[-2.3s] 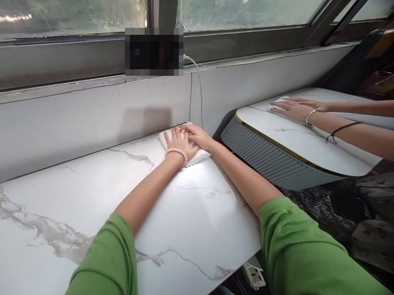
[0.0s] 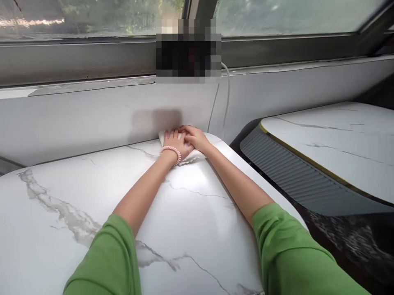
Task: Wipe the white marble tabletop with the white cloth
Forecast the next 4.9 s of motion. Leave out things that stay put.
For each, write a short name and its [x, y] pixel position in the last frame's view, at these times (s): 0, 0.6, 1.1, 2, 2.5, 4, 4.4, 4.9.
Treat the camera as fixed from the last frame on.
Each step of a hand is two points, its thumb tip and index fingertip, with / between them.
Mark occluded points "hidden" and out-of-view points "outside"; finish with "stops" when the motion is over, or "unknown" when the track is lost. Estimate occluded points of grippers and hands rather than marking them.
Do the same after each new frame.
white folded cloth: [182, 147] [188, 172] [211, 251] [168, 163] [163, 156] [167, 240] [148, 176] [142, 161]
left hand: [193, 143]/[186, 132] [204, 171]/[191, 152] [234, 266]/[214, 214] [180, 161]/[173, 146] [173, 153]/[167, 140] [188, 245]/[176, 207] [155, 175]/[151, 158] [149, 160]/[146, 146]
right hand: [186, 139]/[177, 133] [194, 163]/[182, 155] [217, 243]/[198, 216] [172, 155]/[163, 148] [167, 148]/[158, 142] [172, 228]/[158, 207] [147, 168]/[140, 158] [143, 155]/[137, 149]

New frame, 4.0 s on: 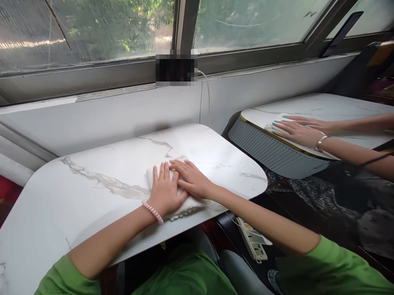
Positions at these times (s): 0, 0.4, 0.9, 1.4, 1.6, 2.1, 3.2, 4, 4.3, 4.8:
white folded cloth: [174, 188] [157, 155] [151, 146] [156, 172] [158, 200] [151, 206] [128, 169] [133, 236] [115, 200] [104, 164]
left hand: [188, 189]/[179, 170] [162, 153]/[158, 142] [157, 144]/[153, 136] [163, 171]/[156, 157] [168, 198]/[161, 177] [160, 207]/[152, 185] [133, 166]/[129, 154] [137, 237]/[135, 207] [116, 197]/[114, 179] [104, 162]/[106, 153]
right hand: [177, 180]/[167, 170] [156, 148]/[150, 143] [152, 141]/[146, 138] [156, 164]/[149, 158] [159, 189]/[151, 180] [149, 197]/[142, 184] [127, 161]/[123, 155] [130, 232]/[119, 212] [110, 191]/[105, 180] [102, 158]/[97, 155]

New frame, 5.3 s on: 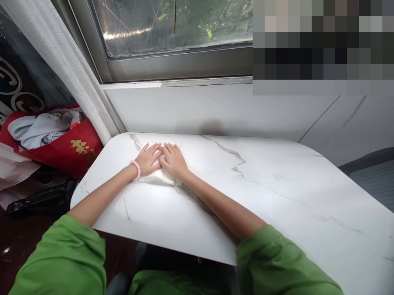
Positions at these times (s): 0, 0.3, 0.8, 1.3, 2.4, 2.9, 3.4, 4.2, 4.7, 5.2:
white folded cloth: [158, 166] [140, 205] [131, 195] [130, 145] [97, 208] [107, 176] [130, 141] [132, 164] [141, 219] [147, 190]
left hand: [163, 163]/[165, 151] [145, 201]/[153, 182] [135, 193]/[143, 176] [135, 142]/[138, 135] [99, 206]/[103, 186] [112, 173]/[113, 162] [136, 137]/[139, 132] [135, 161]/[136, 150] [144, 215]/[147, 194] [150, 187]/[152, 170]
right hand: [161, 158]/[159, 148] [144, 197]/[142, 178] [134, 188]/[132, 173] [133, 138]/[131, 135] [92, 203]/[93, 184] [107, 169]/[104, 160] [134, 134]/[133, 131] [131, 157]/[128, 150] [141, 211]/[136, 192] [145, 182]/[140, 171]

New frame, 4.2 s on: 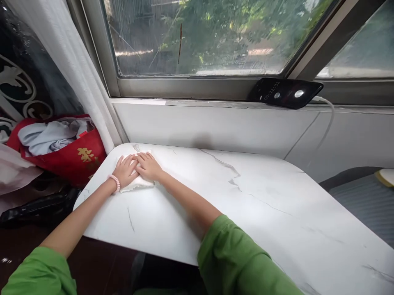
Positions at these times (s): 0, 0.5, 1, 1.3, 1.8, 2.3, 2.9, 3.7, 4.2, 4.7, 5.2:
white folded cloth: [135, 174] [145, 229] [150, 199] [154, 163] [159, 157] [173, 201] [189, 209] [194, 162] [230, 228] [242, 224] [226, 161]
left hand: [138, 171]/[139, 160] [149, 225]/[151, 204] [153, 196]/[156, 180] [158, 161]/[160, 152] [161, 155]/[163, 147] [180, 201]/[179, 182] [196, 208]/[195, 188] [198, 161]/[198, 152] [244, 231]/[234, 203] [258, 229]/[249, 202] [235, 157]/[233, 151]
right hand: [135, 166]/[132, 159] [146, 221]/[141, 201] [149, 191]/[144, 180] [155, 157]/[151, 152] [160, 151]/[156, 147] [177, 193]/[170, 181] [191, 200]/[183, 186] [198, 156]/[191, 152] [237, 221]/[223, 202] [249, 216]/[236, 197] [231, 153]/[223, 148]

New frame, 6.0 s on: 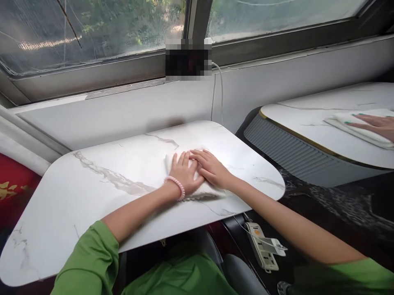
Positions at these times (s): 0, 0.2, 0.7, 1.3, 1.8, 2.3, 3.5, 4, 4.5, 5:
white folded cloth: [193, 176] [220, 190] [226, 161] [205, 133] [212, 143] [239, 183] [183, 136] [198, 173] [200, 192] [173, 154]
left hand: [204, 175]/[196, 158] [231, 190]/[221, 170] [238, 157]/[230, 145] [213, 128]/[208, 122] [221, 141]/[214, 130] [255, 183]/[243, 162] [189, 131]/[187, 126] [208, 172]/[200, 157] [209, 193]/[203, 172] [177, 150]/[176, 141]
right hand: [197, 168]/[187, 159] [223, 181]/[210, 169] [229, 151]/[218, 145] [208, 125]/[200, 122] [215, 137]/[207, 131] [243, 175]/[233, 164] [187, 129]/[180, 127] [201, 166]/[193, 158] [202, 184]/[191, 172] [174, 146]/[167, 142]

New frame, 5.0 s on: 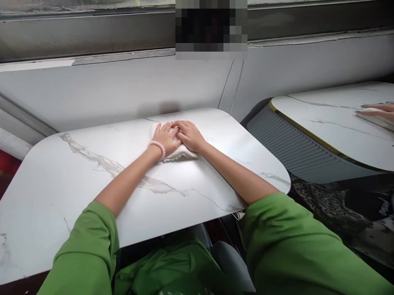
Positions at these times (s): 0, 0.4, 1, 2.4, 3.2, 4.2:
white folded cloth: [175, 142] [166, 129] [173, 169] [144, 132] [148, 183] [121, 142]
left hand: [180, 138]/[179, 128] [172, 125]/[170, 118] [182, 167]/[178, 149] [148, 127]/[147, 118] [154, 181]/[151, 162] [122, 137]/[122, 126]
right hand: [177, 133]/[169, 128] [169, 122]/[162, 119] [178, 161]/[170, 151] [144, 123]/[139, 119] [149, 174]/[142, 161] [118, 132]/[114, 129]

